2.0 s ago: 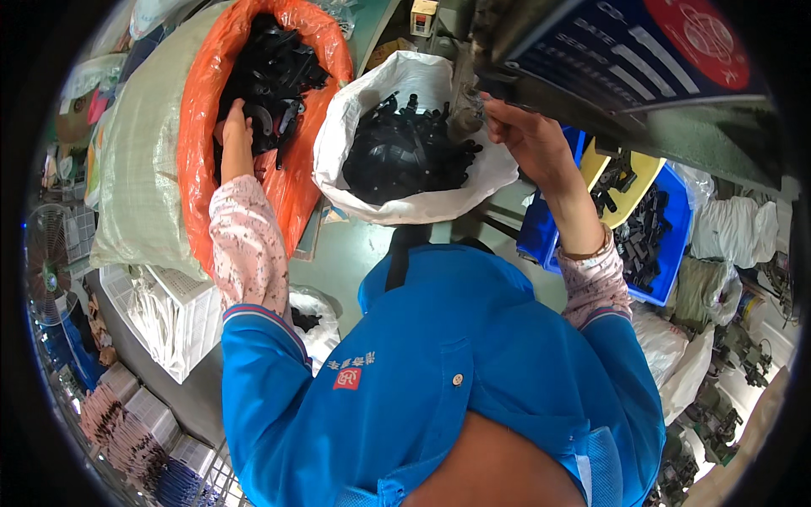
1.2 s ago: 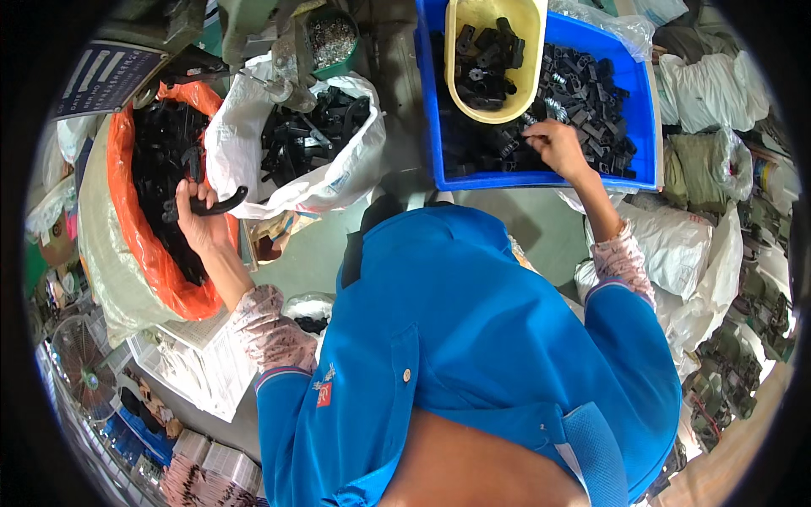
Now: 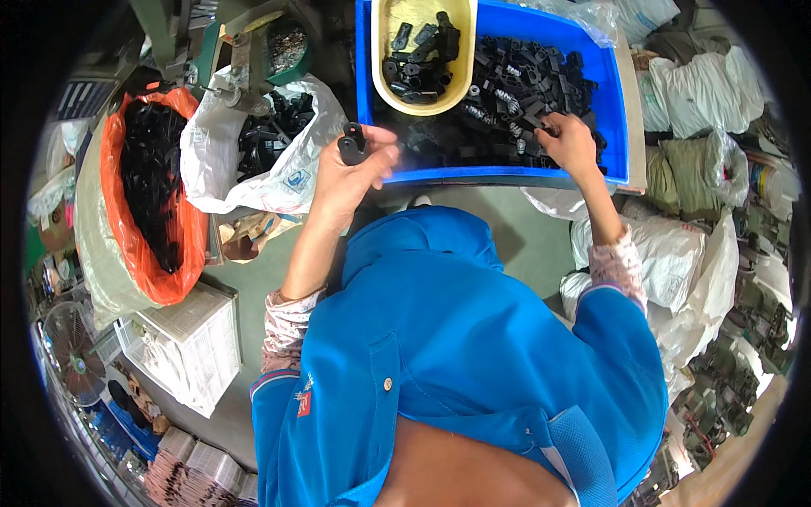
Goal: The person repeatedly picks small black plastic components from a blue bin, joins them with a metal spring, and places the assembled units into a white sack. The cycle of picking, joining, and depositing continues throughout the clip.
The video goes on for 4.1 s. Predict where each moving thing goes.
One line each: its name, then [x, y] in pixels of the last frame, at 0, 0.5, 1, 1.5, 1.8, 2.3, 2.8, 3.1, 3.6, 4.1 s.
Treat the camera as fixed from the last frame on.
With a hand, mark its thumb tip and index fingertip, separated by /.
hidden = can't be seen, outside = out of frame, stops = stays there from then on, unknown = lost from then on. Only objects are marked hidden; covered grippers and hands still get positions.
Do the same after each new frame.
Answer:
curved black plastic lever: [351, 148] [349, 140] [305, 164] [310, 170] [310, 173] [295, 148] [307, 150] [304, 164] [337, 199] [346, 199]
small black plastic sleeve: [545, 128] [398, 152] [333, 141] [328, 151] [326, 143] [360, 126] [363, 127] [370, 118] [390, 108] [380, 130]
metal coil spring: hidden hidden [358, 120] [327, 146] [329, 140] [338, 127] [343, 135] [348, 121] [374, 121] [369, 152]
left hand: [392, 154]/[388, 136] [388, 132]/[377, 114] [342, 153]/[328, 135] [341, 159]/[320, 137] [338, 154]/[319, 134] [327, 136]/[327, 133] [337, 140]/[337, 141] [326, 146]/[316, 138] [338, 169]/[353, 145] [353, 173]/[367, 151]
right hand: [535, 133]/[540, 126] [414, 153]/[405, 141] [367, 120]/[356, 109] [345, 142]/[332, 138] [344, 129]/[334, 110] [379, 124]/[370, 114] [380, 133]/[376, 117] [388, 118]/[380, 108] [407, 94]/[392, 89] [393, 118]/[380, 109]

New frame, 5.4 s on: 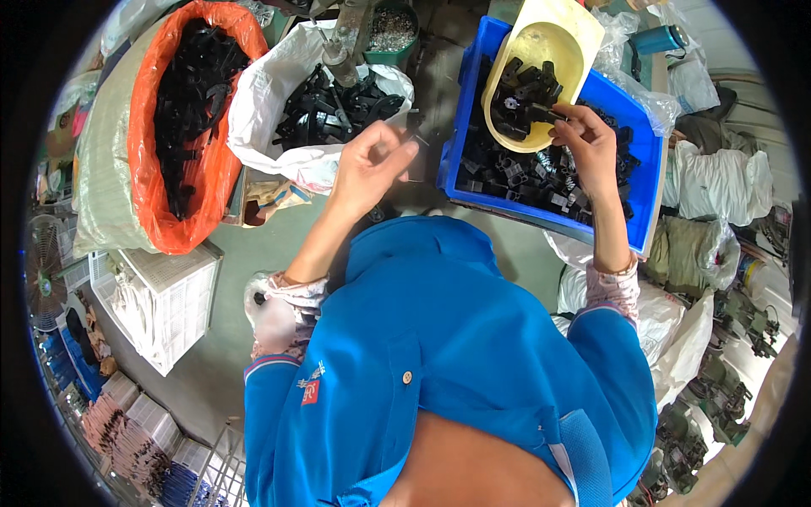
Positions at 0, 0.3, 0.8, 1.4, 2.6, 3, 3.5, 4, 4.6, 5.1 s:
curved black plastic lever: [395, 139] [387, 123] [339, 113] [309, 68] [308, 59] [308, 82] hidden hidden hidden hidden
small black plastic sleeve: [413, 122] [406, 113] [359, 103] [326, 60] [328, 47] hidden hidden hidden hidden hidden
black plastic hinge piece: [546, 114] [477, 104] [389, 88] [348, 52] [356, 38] [336, 66] hidden hidden hidden hidden
curved black plastic lever: hidden hidden hidden hidden hidden hidden hidden [181, 124] [321, 152] [450, 187]
left hand: [415, 150]/[399, 157] [405, 136]/[390, 136] [354, 126]/[338, 123] [315, 83]/[323, 50] [315, 69]/[311, 59] [306, 94]/[299, 71] [217, 112]/[203, 117] [200, 135]/[195, 131] [321, 138]/[327, 104] [481, 169]/[479, 159]
right hand: [553, 124]/[551, 108] [502, 99]/[496, 92] [400, 76]/[409, 76] [360, 49]/[360, 45] [403, 43]/[402, 30] [423, 39]/[421, 24] [378, 33]/[375, 31] [348, 32]/[346, 38] [570, 171]/[570, 166] [564, 151]/[569, 138]

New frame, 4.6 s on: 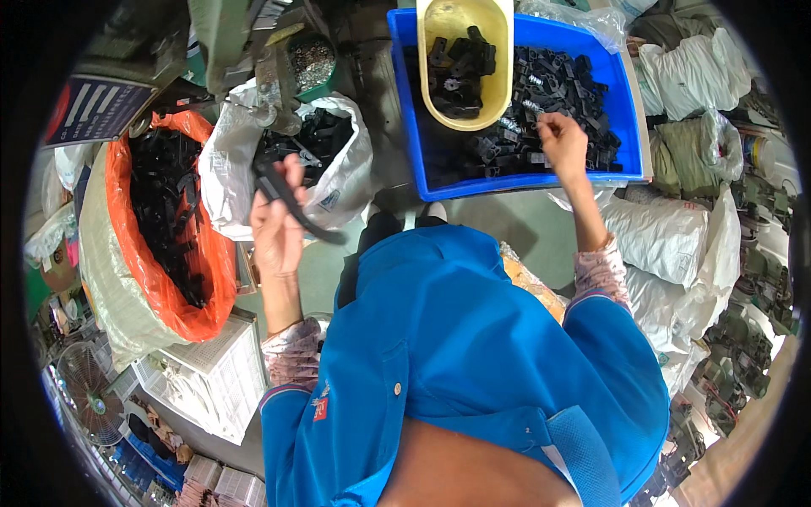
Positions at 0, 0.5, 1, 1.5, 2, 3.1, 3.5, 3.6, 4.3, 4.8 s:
curved black plastic lever: [291, 209] [419, 193] [466, 182] [428, 157] [440, 157] [421, 161] [416, 152] [418, 150] [410, 198] [428, 214]
small black plastic sleeve: hidden [534, 97] [497, 170] [461, 151] [467, 149] [457, 154] [459, 148] [458, 149] [476, 133] [476, 144]
metal coil spring: hidden hidden hidden [529, 125] [480, 144] [457, 152] [443, 143] [442, 142] [458, 139] [461, 163]
left hand: [285, 198]/[279, 164] [441, 164]/[436, 154] [492, 172]/[485, 150] [468, 166]/[458, 145] [467, 168]/[459, 146] [453, 167]/[453, 144] [439, 154]/[435, 143] [438, 149]/[433, 139] [422, 160]/[422, 142] [454, 190]/[454, 167]
right hand: [537, 123]/[536, 118] [525, 105]/[524, 90] [511, 178]/[499, 174] [530, 128]/[526, 122] [495, 153]/[487, 139] [473, 136]/[460, 150] [484, 145]/[467, 149] [482, 147]/[466, 149] [494, 126]/[475, 120] [491, 130]/[477, 124]

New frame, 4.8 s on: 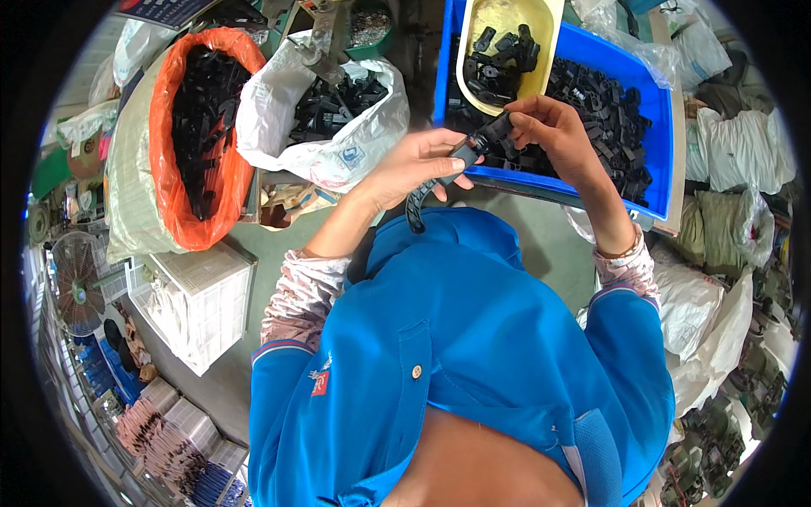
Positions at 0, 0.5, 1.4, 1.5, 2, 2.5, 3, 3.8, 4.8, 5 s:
curved black plastic lever: [433, 181] [444, 181] [451, 189] [451, 190] [455, 188] [458, 187] [457, 189] [478, 169] [427, 163] [411, 158]
small black plastic sleeve: [498, 128] [501, 132] [500, 138] [499, 138] [500, 142] [500, 152] [492, 158] [506, 170] [443, 136] [425, 136]
black plastic hinge piece: hidden hidden hidden hidden hidden hidden hidden hidden [526, 45] [501, 38]
left hand: [463, 163]/[472, 146] [471, 165]/[480, 148] [477, 178]/[478, 155] [478, 179]/[478, 155] [479, 176]/[484, 150] [481, 178]/[487, 153] [481, 179]/[490, 159] [496, 180]/[484, 166] [445, 147]/[430, 156] [429, 142]/[414, 150]
right hand: [515, 117]/[505, 111] [515, 123]/[508, 119] [512, 130]/[506, 130] [512, 131]/[506, 131] [514, 132]/[506, 132] [515, 145]/[502, 144] [503, 153]/[493, 148] [528, 175]/[520, 162] [530, 69]/[525, 60] [513, 53]/[504, 44]

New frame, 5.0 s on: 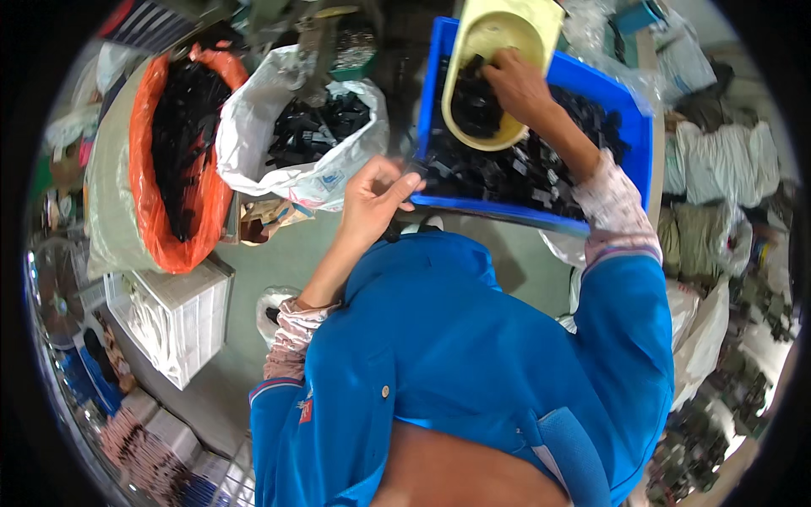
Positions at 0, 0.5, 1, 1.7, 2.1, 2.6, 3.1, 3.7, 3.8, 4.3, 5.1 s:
curved black plastic lever: [393, 193] [323, 149] [279, 136] [270, 91] [280, 81] [272, 85] hidden hidden hidden hidden hidden
small black plastic sleeve: [408, 170] [334, 133] [290, 122] [282, 81] [293, 74] [287, 74] hidden hidden hidden hidden hidden
black plastic hinge piece: [487, 65] [375, 114] [320, 103] [303, 71] [313, 67] [310, 65] hidden hidden hidden hidden hidden
curved black plastic lever: hidden hidden hidden hidden hidden hidden hidden [199, 168] [195, 182] [272, 159] [458, 209]
left hand: [411, 176]/[397, 184] [341, 156]/[323, 162] [292, 142]/[278, 142] [275, 101]/[278, 71] [285, 90]/[289, 71] [273, 97]/[272, 86] [261, 124]/[256, 107] [188, 171]/[186, 157] [185, 170]/[183, 161] [262, 156]/[272, 128] [489, 178]/[486, 176]
right hand: [497, 80]/[489, 71] [390, 124]/[380, 104] [336, 107]/[324, 93] [310, 81]/[308, 65] [323, 73]/[326, 65] [375, 63]/[367, 53] [387, 52]/[390, 38] [318, 62]/[318, 60] [307, 62]/[309, 63] [347, 112]/[352, 101] [508, 203]/[514, 187]

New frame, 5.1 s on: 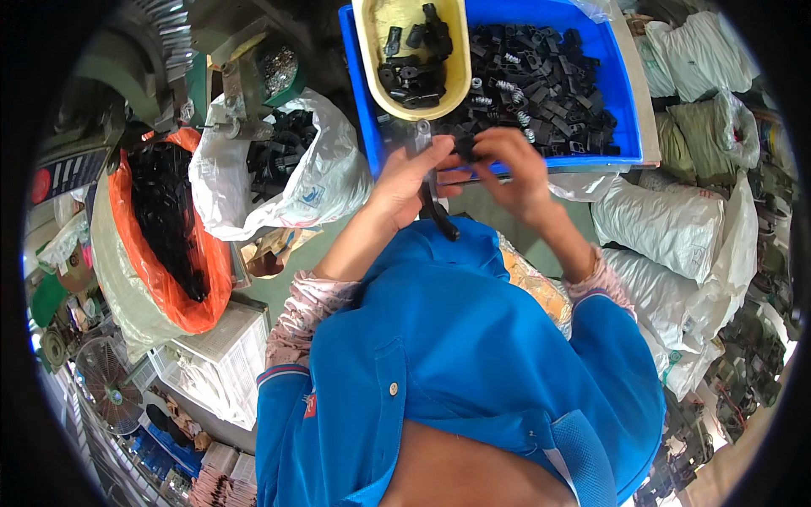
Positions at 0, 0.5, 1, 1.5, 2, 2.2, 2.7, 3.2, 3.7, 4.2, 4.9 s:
curved black plastic lever: [428, 188] [417, 181] [401, 184] [409, 181] [406, 181] [405, 178] [410, 172] [374, 160] [369, 163] [344, 157] [329, 162]
small black plastic sleeve: [466, 150] [441, 159] [421, 161] [429, 159] [422, 159] [422, 158] [432, 153] [402, 134] [393, 152] [386, 149] [383, 136]
small black plastic piece: hidden hidden [486, 93] [503, 88] [612, 25] hidden hidden hidden hidden hidden hidden
metal coil spring: hidden hidden hidden hidden hidden hidden hidden [490, 101] [398, 143] [380, 141] [359, 139]
left hand: [447, 146]/[448, 144] [436, 155]/[433, 141] [413, 155]/[410, 144] [419, 152]/[415, 141] [414, 155]/[410, 143] [412, 153]/[409, 142] [417, 147]/[419, 136] [412, 150]/[401, 125] [408, 164]/[395, 144] [385, 149]/[365, 130] [357, 147]/[357, 144]
right hand: [479, 164]/[478, 146] [537, 110]/[536, 101] [494, 100]/[491, 92] [504, 96]/[507, 81] [603, 22]/[612, 24] [609, 5]/[614, 4] [497, 113]/[494, 113] [490, 111]/[492, 104] [416, 146]/[404, 139] [408, 160]/[386, 124] [406, 139]/[390, 116]

